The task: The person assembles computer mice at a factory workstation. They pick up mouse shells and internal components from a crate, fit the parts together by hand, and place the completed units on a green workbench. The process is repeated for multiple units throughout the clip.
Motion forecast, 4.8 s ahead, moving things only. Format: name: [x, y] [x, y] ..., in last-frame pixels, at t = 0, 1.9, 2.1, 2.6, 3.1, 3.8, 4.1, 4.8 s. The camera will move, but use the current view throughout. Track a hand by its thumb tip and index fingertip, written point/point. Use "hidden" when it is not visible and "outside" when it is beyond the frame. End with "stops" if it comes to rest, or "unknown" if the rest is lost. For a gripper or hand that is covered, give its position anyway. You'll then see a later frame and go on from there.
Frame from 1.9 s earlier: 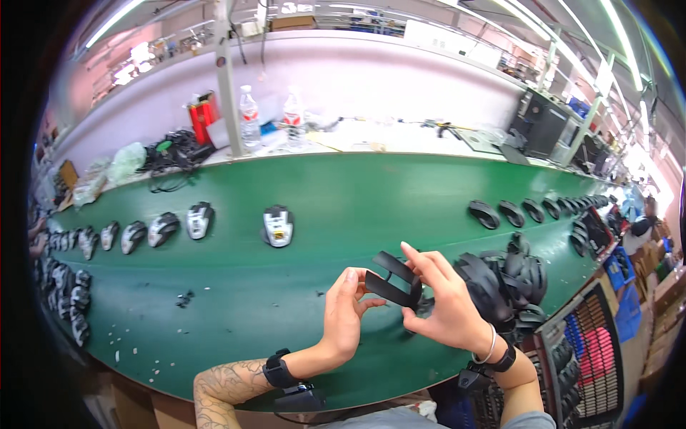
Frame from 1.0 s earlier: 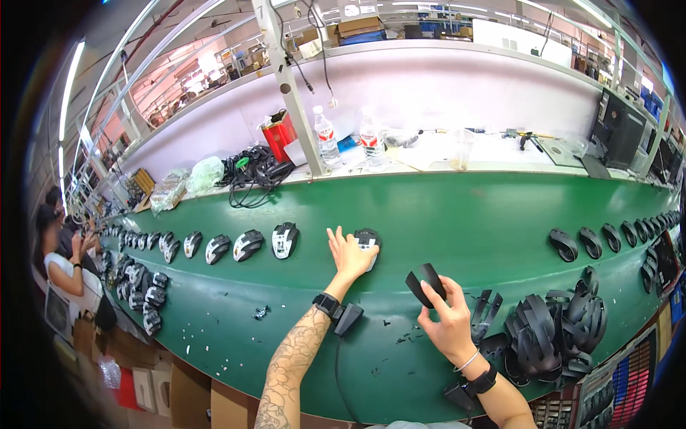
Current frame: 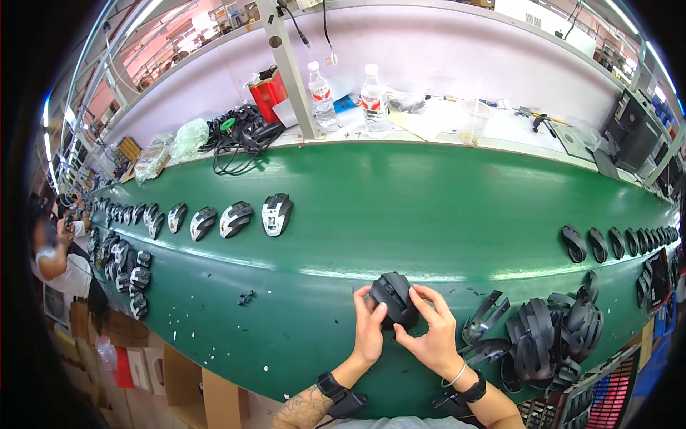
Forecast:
black and silver mouse body: [391, 299] [387, 295] [386, 282] [416, 242] [439, 246] stops
black mouse top cover: [398, 297] [392, 286] [392, 273] [421, 240] [442, 245] stops
black mouse top cover: [486, 316] [486, 316] [486, 316] [486, 316] [486, 316] [477, 315] [467, 309] [440, 307]
left hand: [382, 303]/[372, 286] [348, 279]/[364, 282] [345, 268]/[362, 269] [394, 208]/[380, 196] [409, 268]/[390, 243] [459, 328]/[463, 320] [456, 330]/[451, 328] [423, 329]/[420, 323]
right hand: [401, 326]/[413, 288] [436, 295]/[438, 306] [455, 291]/[457, 300] [461, 291]/[466, 297] [451, 301]/[455, 303] [521, 291]/[518, 288] [511, 290]/[508, 290] [445, 332]/[454, 278]

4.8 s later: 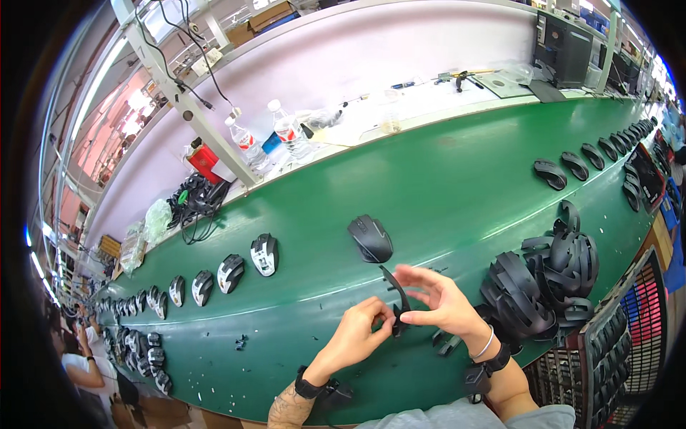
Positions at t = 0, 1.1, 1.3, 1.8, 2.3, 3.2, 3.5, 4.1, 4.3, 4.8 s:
black mouse top cover: [398, 297] [380, 294] [385, 291] [389, 286] [401, 280] [404, 275] [402, 274] [401, 275] stops
black and silver mouse body: [265, 255] [265, 255] [274, 245] [286, 255] [249, 356] [192, 377] [164, 371] stops
left hand: [391, 322]/[387, 318] [359, 283]/[365, 292] [289, 242]/[258, 239] [301, 253]/[276, 252] [268, 359]/[238, 360] [215, 377]/[187, 386] [282, 358]/[256, 346] [361, 356]/[341, 338] stops
right hand: [402, 319]/[399, 266] [385, 315]/[384, 278] [389, 309]/[384, 285] [395, 303]/[392, 277] [402, 291]/[407, 264] [405, 289]/[407, 260] [404, 288]/[407, 259] [396, 295]/[410, 259] [395, 296]/[408, 261] [396, 298]/[407, 264]

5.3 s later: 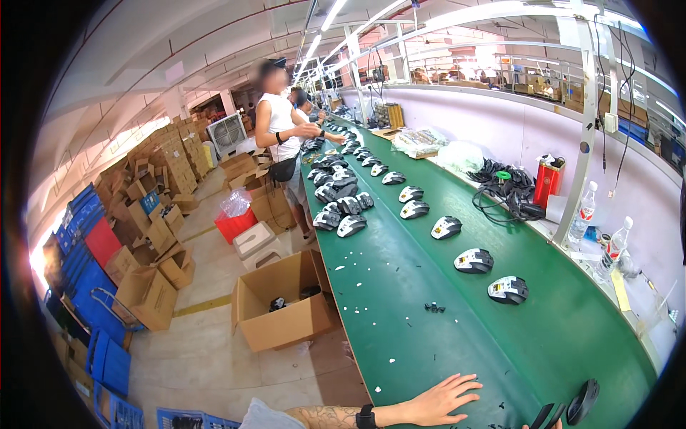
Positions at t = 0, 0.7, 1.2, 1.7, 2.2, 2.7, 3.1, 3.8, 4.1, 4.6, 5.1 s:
black and silver mouse body: [508, 290] [508, 290] [508, 290] [508, 290] [508, 290] [508, 290] [508, 290] [508, 290] [508, 290] [534, 312] [518, 365]

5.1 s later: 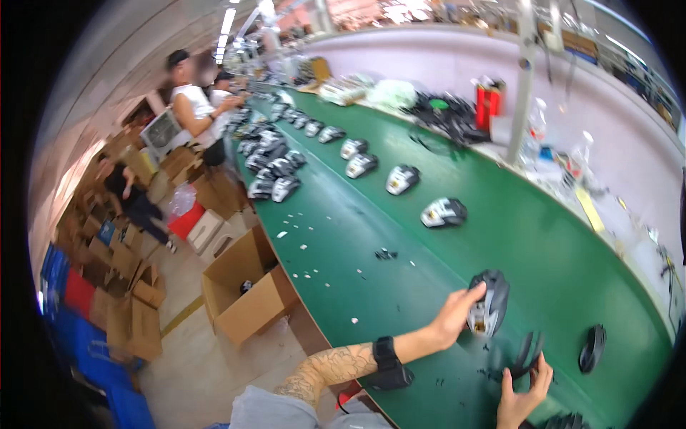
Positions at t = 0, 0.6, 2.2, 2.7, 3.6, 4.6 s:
black mouse top cover: [525, 357] [506, 356] [502, 340] [502, 344] [491, 346] [505, 348]
black and silver mouse body: [488, 304] [486, 329] [493, 343] [493, 346] [485, 348] [499, 349]
left hand: [478, 287]/[488, 293] [475, 309]/[484, 313] [496, 347]/[502, 323] [496, 347]/[502, 327] [481, 312]/[492, 325] [481, 309]/[499, 330]
right hand: [510, 372]/[539, 353] [484, 377]/[522, 354] [506, 370]/[505, 363] [509, 368]/[503, 381] [504, 368]/[502, 381] [523, 370]/[512, 367]

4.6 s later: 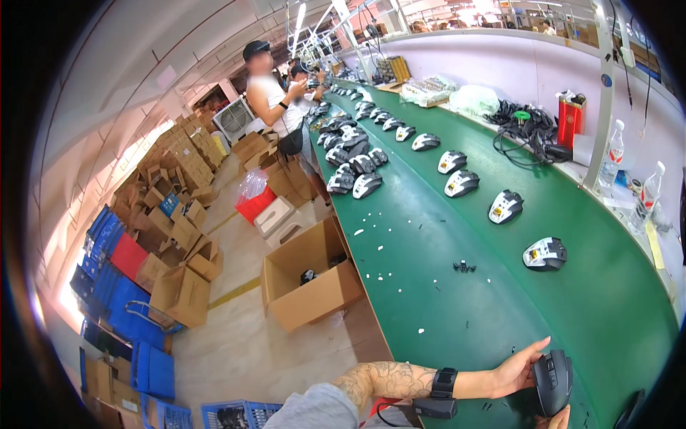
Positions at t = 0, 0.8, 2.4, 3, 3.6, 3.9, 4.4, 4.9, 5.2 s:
black mouse top cover: [555, 383] [587, 337] [615, 382] stops
black and silver mouse body: [551, 383] [583, 335] [612, 382] stops
black and silver mouse body: [544, 254] [544, 254] [544, 254] [544, 254] [544, 254] [567, 274] [610, 309] [620, 329] [577, 346]
black mouse top cover: outside outside [547, 390] [547, 399] [558, 395] [570, 398] stops
left hand: [546, 339]/[556, 364] [591, 308]/[594, 317] [532, 389]/[526, 389] [543, 383]/[540, 396] [555, 361]/[557, 340] [553, 287]/[552, 238] [609, 302]/[598, 294] [614, 324]/[602, 308] [558, 326]/[559, 326]
right hand: [563, 409]/[555, 403] [562, 406]/[548, 398] [515, 417]/[560, 397] [535, 406]/[570, 388] [538, 407]/[569, 393] [549, 407]/[571, 394] stops

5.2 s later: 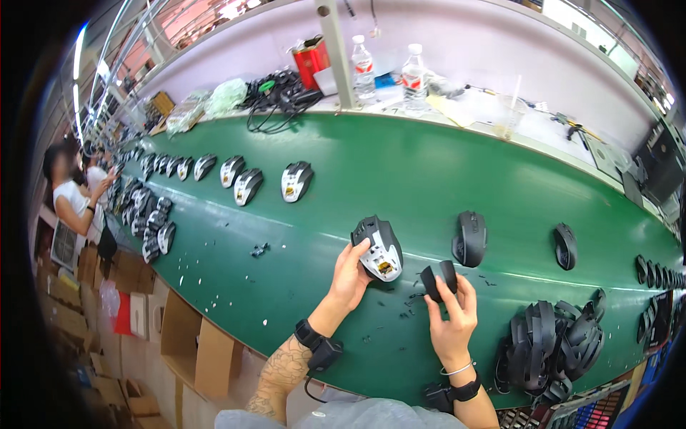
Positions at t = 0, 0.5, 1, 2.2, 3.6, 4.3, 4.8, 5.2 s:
black and silver mouse body: [377, 249] [411, 281] [422, 287] [412, 264] [417, 265] [427, 229] [445, 234] [445, 234]
black mouse top cover: [438, 280] [425, 277] [430, 284] [419, 258] [421, 262] [431, 228] [446, 235] [446, 235]
left hand: [366, 240]/[373, 237] [403, 264]/[404, 251] [429, 294]/[419, 265] [417, 271]/[396, 244] [390, 244]/[407, 257] [408, 191]/[418, 209] [478, 202]/[467, 184] [464, 204]/[448, 190]
right hand: [430, 299]/[438, 278] [418, 307]/[437, 279] [420, 303]/[436, 277] [439, 285]/[444, 276] [453, 281]/[453, 291] [445, 286]/[437, 287] [427, 289]/[425, 288] [420, 288]/[417, 290]

